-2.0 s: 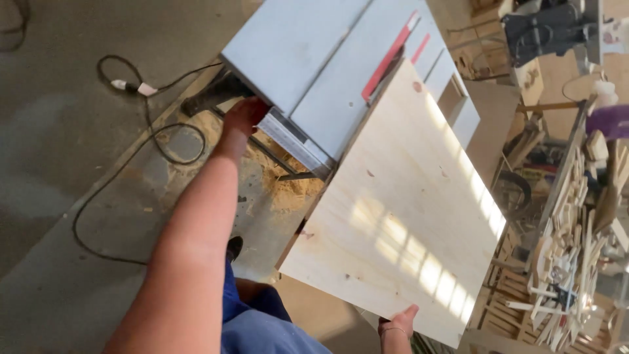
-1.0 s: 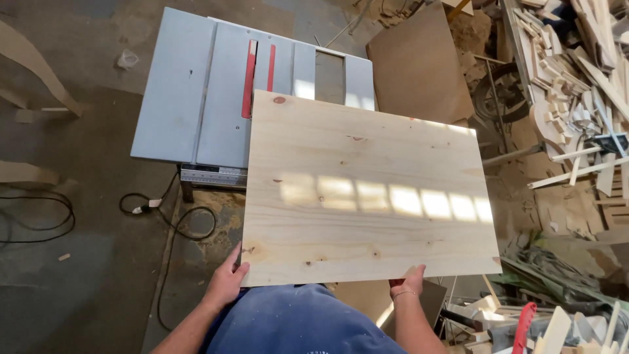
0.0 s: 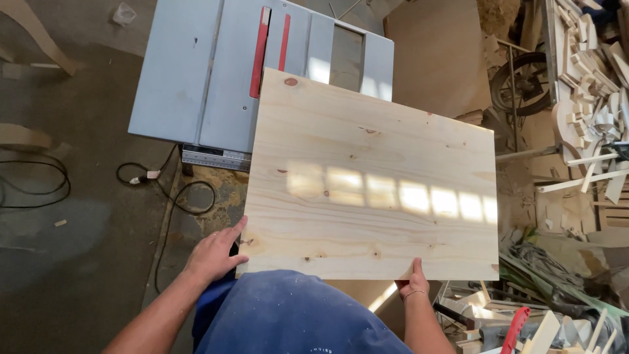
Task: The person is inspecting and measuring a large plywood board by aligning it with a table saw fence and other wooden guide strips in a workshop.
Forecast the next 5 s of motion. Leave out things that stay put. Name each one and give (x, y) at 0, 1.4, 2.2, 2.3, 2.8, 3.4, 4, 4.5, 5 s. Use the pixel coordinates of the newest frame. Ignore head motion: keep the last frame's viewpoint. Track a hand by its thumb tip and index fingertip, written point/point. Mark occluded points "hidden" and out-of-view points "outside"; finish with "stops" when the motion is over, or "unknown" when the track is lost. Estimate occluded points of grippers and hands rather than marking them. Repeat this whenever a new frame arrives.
large plywood board: (371, 183) (369, 180) (368, 176) (368, 176) (368, 172) (368, 171) (367, 168) stops
left hand: (247, 260)/(245, 215) (236, 278)/(244, 241) (239, 272)/(245, 235) (239, 272)/(246, 235) (240, 270)/(246, 231) (241, 267)/(246, 228) (242, 264)/(247, 225) stops
right hand: (418, 255)/(412, 265) (421, 255)/(412, 262) (421, 251)/(414, 260) (421, 250)/(414, 259) (420, 247)/(413, 255) (421, 245)/(413, 253) (420, 241)/(413, 250) (421, 240)/(412, 248) (421, 238)/(411, 246)

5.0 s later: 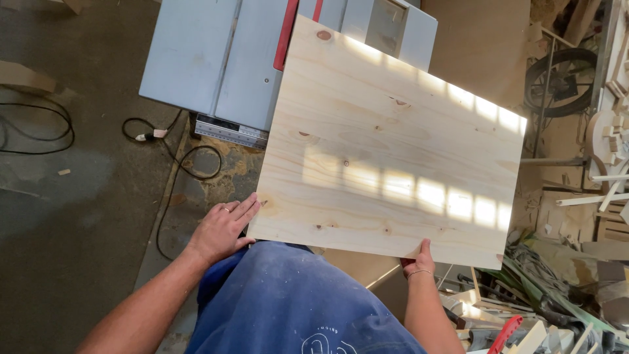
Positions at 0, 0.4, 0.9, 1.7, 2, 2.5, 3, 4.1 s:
large plywood board: (389, 156) (390, 155) (390, 152) (391, 149) (390, 146) (391, 144) (392, 143) (394, 140)
left hand: (252, 243)/(260, 204) (252, 241)/(260, 202) (253, 239)/(261, 200) (254, 235)/(262, 196) (255, 233)/(262, 194) (255, 231)/(262, 191) (256, 229)/(263, 190) (260, 227)/(267, 186)
right hand: (429, 237)/(418, 242) (430, 235)/(418, 240) (430, 232)/(418, 238) (431, 231)/(419, 237) (430, 230)/(419, 235) (431, 227)/(420, 233) stops

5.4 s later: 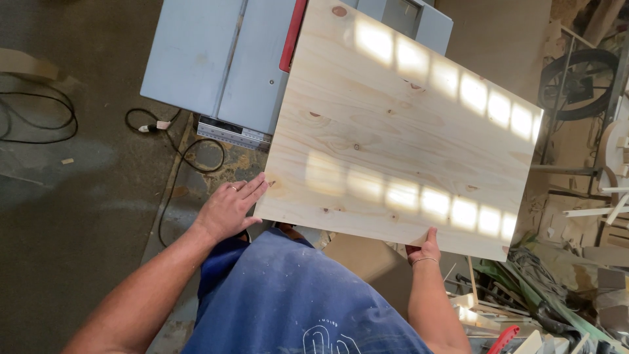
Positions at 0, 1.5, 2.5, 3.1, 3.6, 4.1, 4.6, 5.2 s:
large plywood board: (400, 138) (402, 131) (404, 128) (404, 125) (404, 123) (405, 122) (405, 119) (405, 116)
left hand: (259, 224)/(267, 185) (261, 218)/(269, 177) (263, 215)/(272, 174) (263, 212)/(272, 171) (263, 210)/(272, 170) (264, 208)/(273, 167) (264, 205)/(273, 165) (264, 203)/(274, 162)
right hand: (436, 226)/(425, 231) (438, 222)/(427, 227) (440, 220)/(428, 226) (442, 219)/(429, 225) (442, 217)/(430, 224) (443, 216)/(430, 221) stops

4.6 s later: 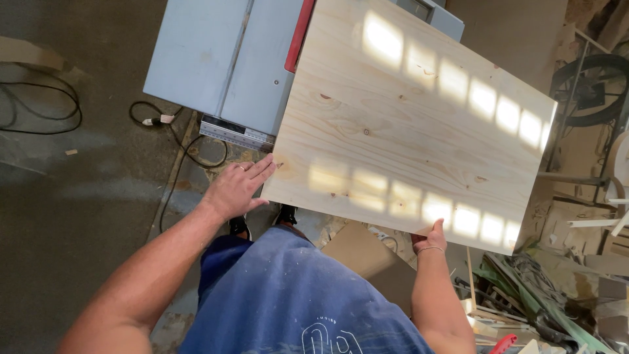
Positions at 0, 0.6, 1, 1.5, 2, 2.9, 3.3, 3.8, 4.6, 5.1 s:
large plywood board: (412, 122) (411, 120) (411, 118) (411, 117) (411, 116) (411, 113) (411, 112) (411, 110) (412, 106) (414, 100)
left hand: (265, 205)/(276, 165) (265, 203)/(277, 163) (266, 202)/(276, 162) (266, 200)/(277, 159) (267, 197)/(277, 158) (266, 195)/(277, 154) (266, 194)/(277, 152) (266, 191)/(277, 150) (270, 186)/(280, 145) (272, 178)/(279, 139)
right hand: (445, 221)/(431, 224) (445, 218)/(431, 222) (445, 221)/(431, 222) (445, 218)/(432, 220) (445, 218)/(432, 217) (445, 217)/(434, 218) (443, 215)/(438, 223) (444, 216)/(440, 226) (447, 203)/(445, 221) (445, 198)/(440, 210)

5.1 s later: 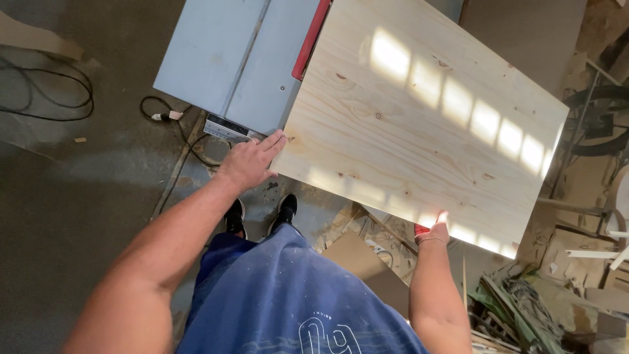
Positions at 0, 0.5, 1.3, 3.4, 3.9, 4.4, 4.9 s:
large plywood board: (420, 113) (410, 151) (410, 154) (397, 194) (423, 204) (485, 225) (536, 191)
left hand: (273, 177)/(284, 139) (283, 207)/(286, 174) (217, 143)/(218, 144) (279, 173)/(259, 174) (287, 172)/(272, 181) (299, 174)/(291, 187) (251, 172)/(259, 190)
right hand: (445, 213)/(439, 226) (445, 233)/(437, 241) (446, 239)/(438, 251) (486, 294)/(460, 289) (510, 306)/(493, 292) unknown

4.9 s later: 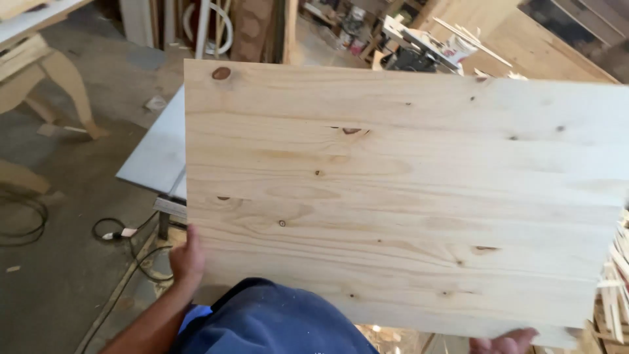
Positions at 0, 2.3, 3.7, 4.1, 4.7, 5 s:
large plywood board: (398, 197) (217, 269) hidden (211, 262) (218, 269) (205, 264)
left hand: (192, 224)/(201, 250) (18, 290)/(23, 323) outside outside outside outside
right hand: (533, 345)/(514, 337) outside unknown

